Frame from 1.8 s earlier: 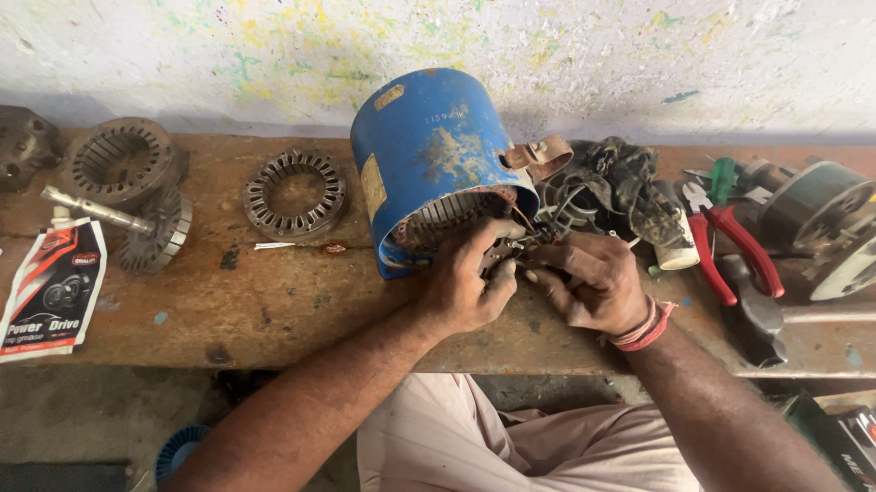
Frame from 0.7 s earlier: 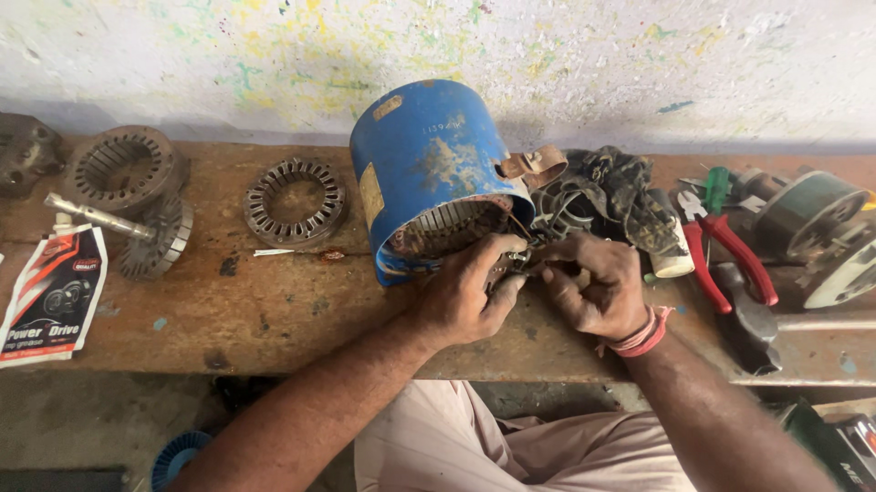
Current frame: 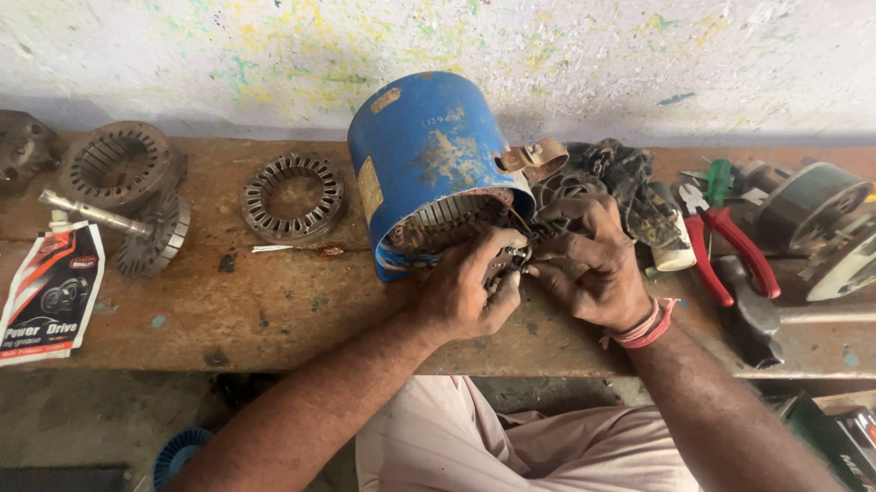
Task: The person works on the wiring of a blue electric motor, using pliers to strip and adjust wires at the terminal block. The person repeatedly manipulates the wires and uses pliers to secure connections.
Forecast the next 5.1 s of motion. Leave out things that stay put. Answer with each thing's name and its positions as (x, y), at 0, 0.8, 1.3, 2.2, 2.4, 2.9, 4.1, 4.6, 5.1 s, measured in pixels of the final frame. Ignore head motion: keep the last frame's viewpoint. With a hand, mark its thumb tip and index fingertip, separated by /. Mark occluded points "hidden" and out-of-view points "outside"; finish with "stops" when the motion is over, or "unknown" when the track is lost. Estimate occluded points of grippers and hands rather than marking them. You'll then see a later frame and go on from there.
right hand: (533, 274)/(540, 257) (531, 271)/(541, 255) (533, 273)/(540, 258) (533, 271)/(534, 251) (528, 268)/(534, 249) (526, 265)/(531, 248) (524, 266)/(527, 247) (531, 270)/(526, 250) (523, 270)/(516, 248)

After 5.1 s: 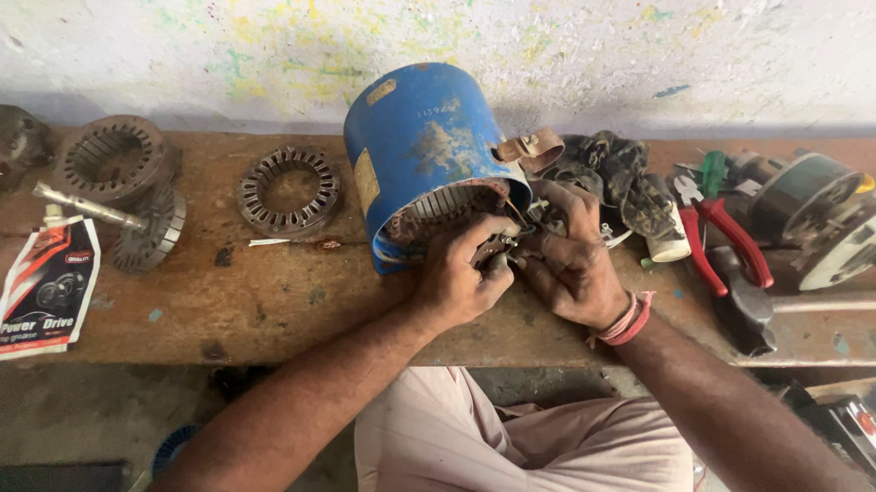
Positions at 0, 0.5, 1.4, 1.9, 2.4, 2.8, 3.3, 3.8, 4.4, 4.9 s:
right hand: (522, 266)/(514, 244) (602, 243)/(608, 218) (518, 285)/(523, 230) (526, 284)/(542, 232) (656, 287)/(664, 274) (642, 306)/(635, 293) (637, 308)/(642, 296) (625, 304)/(619, 299) (621, 311)/(630, 304) (655, 284)/(645, 271)

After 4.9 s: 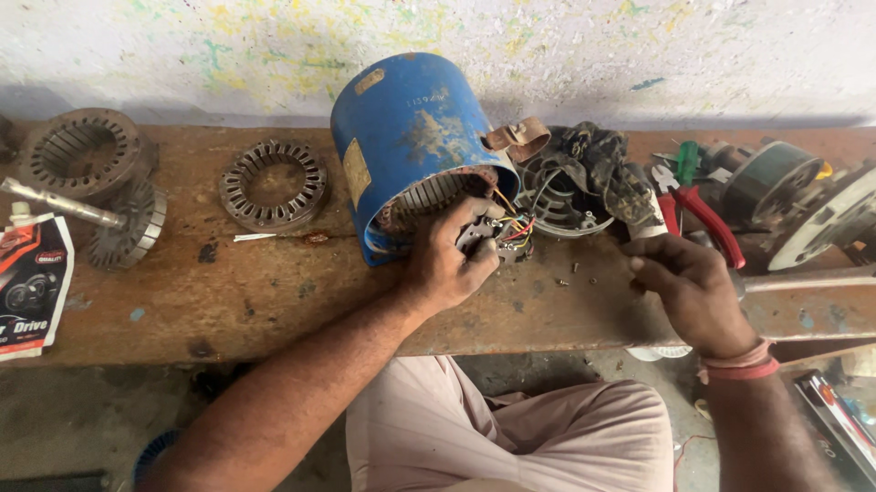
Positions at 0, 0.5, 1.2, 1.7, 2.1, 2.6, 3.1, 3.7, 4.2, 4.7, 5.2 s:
small metal nut: (593, 280) hidden hidden hidden hidden hidden hidden (596, 281) (589, 265) (502, 243) (503, 239)
right hand: (634, 263)/(625, 251) (533, 258)/(534, 256) (512, 246)/(511, 236) (506, 252)/(508, 242) (506, 251)/(509, 237) (505, 254)/(505, 240) (508, 253)/(504, 236) (605, 285)/(604, 263) (592, 269)/(599, 263) (510, 251)/(516, 245) (513, 252)/(515, 238)

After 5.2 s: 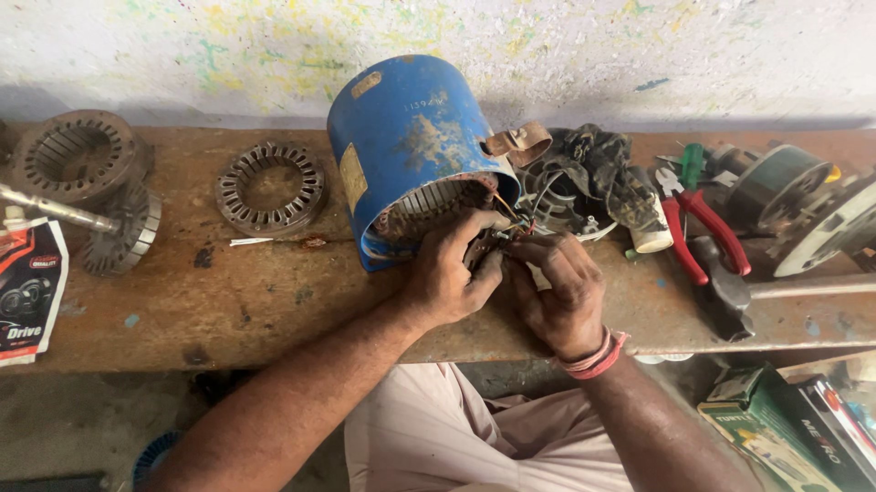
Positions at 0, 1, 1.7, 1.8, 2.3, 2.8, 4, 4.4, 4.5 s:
right hand: (514, 261)/(516, 248) (545, 271)/(540, 266) (542, 273)/(538, 260) (538, 281)/(532, 263) (536, 278)/(531, 268) (540, 272)/(534, 264) (537, 272)/(536, 255) (535, 271)/(530, 254) (532, 266)/(542, 253)

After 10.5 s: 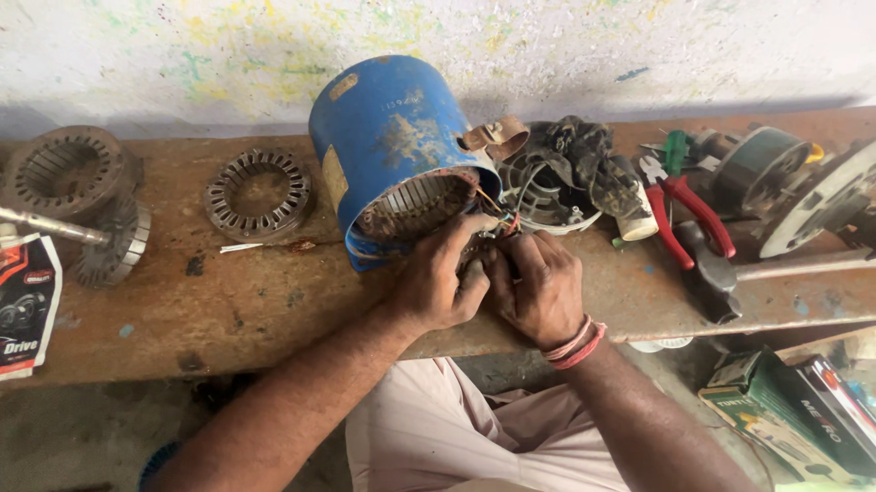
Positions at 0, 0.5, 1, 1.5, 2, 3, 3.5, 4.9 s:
right hand: (493, 256)/(503, 249) (496, 255)/(504, 247) (493, 248)/(504, 246) (497, 253)/(505, 246) (498, 256)/(509, 245) (497, 255)/(503, 246) (494, 255)/(502, 247) (662, 241)/(685, 194)

